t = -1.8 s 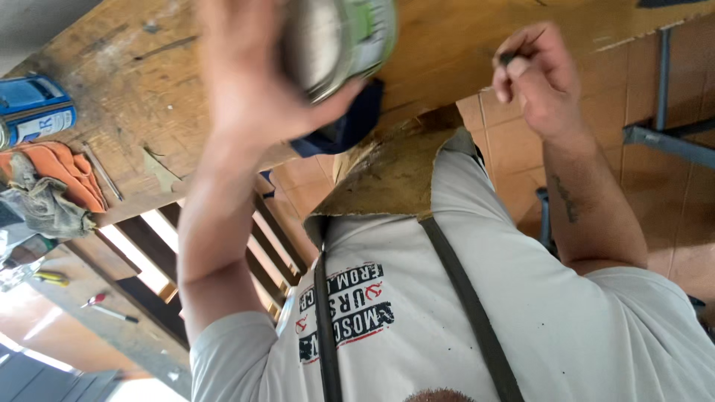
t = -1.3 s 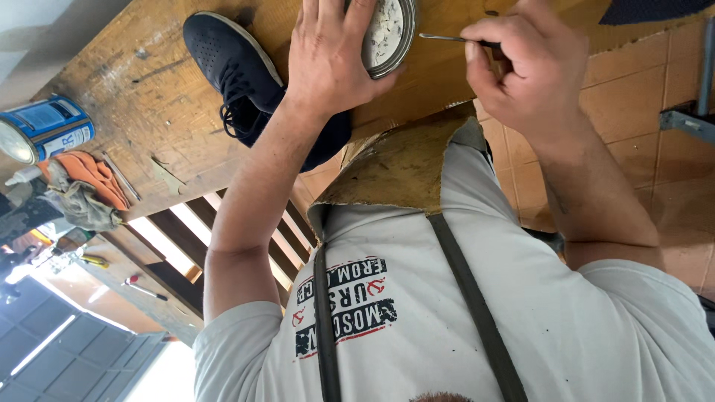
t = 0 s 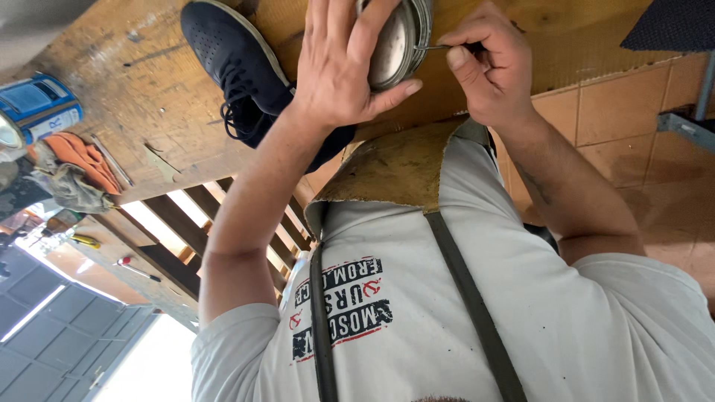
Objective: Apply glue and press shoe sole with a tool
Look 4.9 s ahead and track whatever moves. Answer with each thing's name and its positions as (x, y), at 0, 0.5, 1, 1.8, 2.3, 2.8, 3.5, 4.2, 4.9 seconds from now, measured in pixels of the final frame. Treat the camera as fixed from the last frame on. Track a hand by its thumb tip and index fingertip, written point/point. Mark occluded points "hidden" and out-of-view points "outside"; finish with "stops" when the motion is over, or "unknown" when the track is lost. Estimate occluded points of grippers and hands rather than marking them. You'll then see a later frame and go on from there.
green-labelled metal glue can: (411, 40) (399, 28) stops
round metal can lid: (389, 42) (334, 27) (270, 8) hidden hidden hidden hidden hidden hidden
small black-handled screwdriver: (452, 46) (463, 26) (438, 72) (394, 144) hidden hidden hidden hidden (537, 73)
navy sneaker with white sole: (248, 80) (248, 80) (248, 80) (248, 80) (227, 112) (209, 138) (215, 160) (235, 152) (258, 139)
right hand: (452, 54)/(445, 49) (483, 33)/(469, 35) (459, 74)/(446, 77) (406, 138)/(402, 145) (352, 118)/(376, 122) (336, 108)/(302, 61) (353, 151)/(327, 93) (399, 166)/(386, 172) (557, 80)/(552, 71)

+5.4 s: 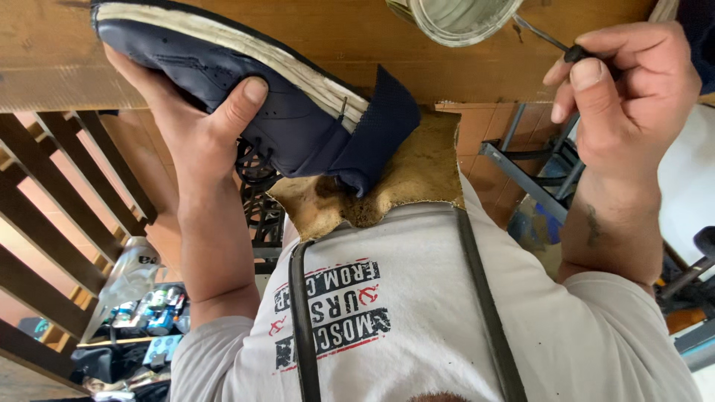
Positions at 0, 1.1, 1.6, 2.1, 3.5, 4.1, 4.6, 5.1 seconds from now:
small black-handled screwdriver: (570, 51) hidden hidden hidden (372, 93) (364, 89) (365, 99) (365, 99)
navy sneaker with white sole: (274, 98) (269, 99) (271, 99) (268, 97) (269, 113) (275, 108) stops
left hand: (251, 90)/(111, 37) (248, 92)/(110, 36) (251, 93)/(119, 36) (242, 89)/(110, 48) (275, 98)/(146, 63) (281, 94)/(146, 54) stops

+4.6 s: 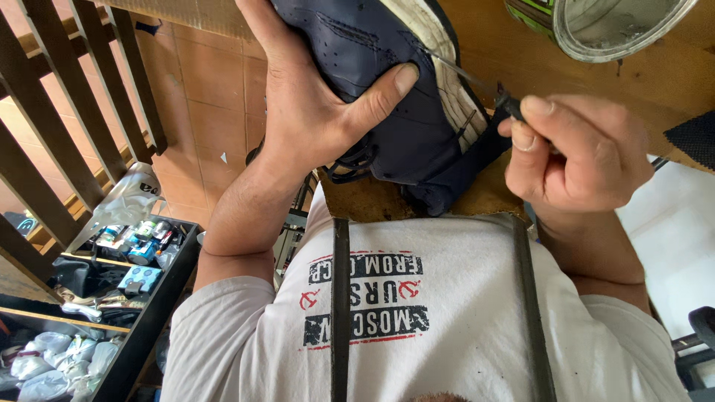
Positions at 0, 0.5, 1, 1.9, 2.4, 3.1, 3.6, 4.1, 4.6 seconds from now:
small black-handled screwdriver: (499, 97) (500, 97) (500, 106) (498, 105) (496, 106) (491, 109) (491, 117) (483, 112) (476, 109)
right hand: (535, 127)/(536, 111) (533, 127)/(539, 112) (531, 135)/(534, 122) (524, 135)/(530, 125) (521, 138)/(527, 129) (524, 124)/(513, 134) (510, 134)/(499, 145) (505, 134)/(501, 139) (493, 143)/(503, 131)

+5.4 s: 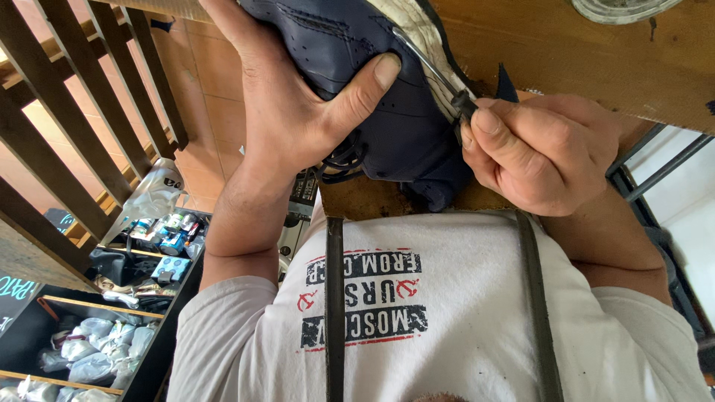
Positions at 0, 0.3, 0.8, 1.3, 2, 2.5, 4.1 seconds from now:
small black-handled screwdriver: (458, 98) (457, 103) (458, 100) (462, 119) (586, 102) (648, 146) hidden
navy sneaker with white sole: (377, 74) (376, 75) (377, 78) (378, 83) (375, 89) (371, 86) (382, 83)
left hand: (389, 60)/outside (389, 62)/outside (390, 65)/outside (385, 77)/outside (366, 73)/outside (358, 65)/outside (369, 79)/(262, 12)
right hand: (473, 134)/(485, 121) (476, 137)/(483, 125) (477, 134)/(484, 119) (481, 150)/(486, 134) (608, 132)/(627, 114) (676, 112)/(641, 148) unknown

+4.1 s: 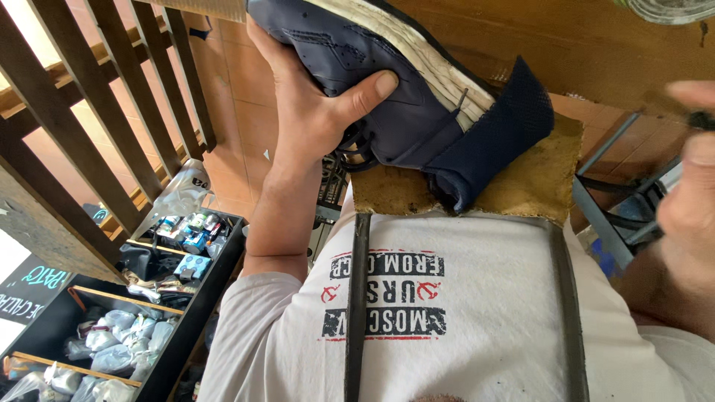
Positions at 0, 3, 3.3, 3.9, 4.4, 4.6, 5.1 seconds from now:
small black-handled screwdriver: hidden (655, 144) (511, 110) (481, 93) (467, 103) (464, 112) (461, 110)
navy sneaker with white sole: (397, 84) (382, 91) (376, 86) (379, 88) stops
left hand: (384, 79)/(286, 15) (381, 93)/(248, 31) (378, 85)/(251, 34) (387, 83)/(245, 35) (391, 88)/(246, 43) stops

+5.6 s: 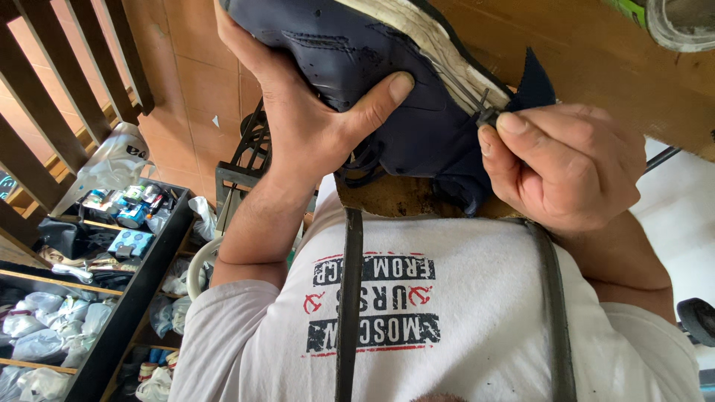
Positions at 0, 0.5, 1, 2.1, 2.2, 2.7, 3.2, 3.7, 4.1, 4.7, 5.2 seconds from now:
left hand: (402, 80)/(228, 4) (401, 81)/(229, 7) (400, 78)/(230, 1) (398, 82)/(222, 8) (399, 83)/(224, 11) (398, 80)/(227, 8) (398, 83)/(225, 9) (398, 83)/(230, 6) (395, 82)/(226, 6) (390, 88)/(223, 17) (386, 87)/(230, 2)
right hand: (489, 133)/(512, 131) (487, 125)/(509, 125) (495, 119)/(505, 134) (493, 144)/(519, 136) (500, 147)/(520, 133) (490, 135)/(511, 124) (493, 134)/(514, 122) (490, 134)/(512, 122) (490, 133)/(512, 119) (485, 135)/(506, 121) (486, 134)/(491, 117)

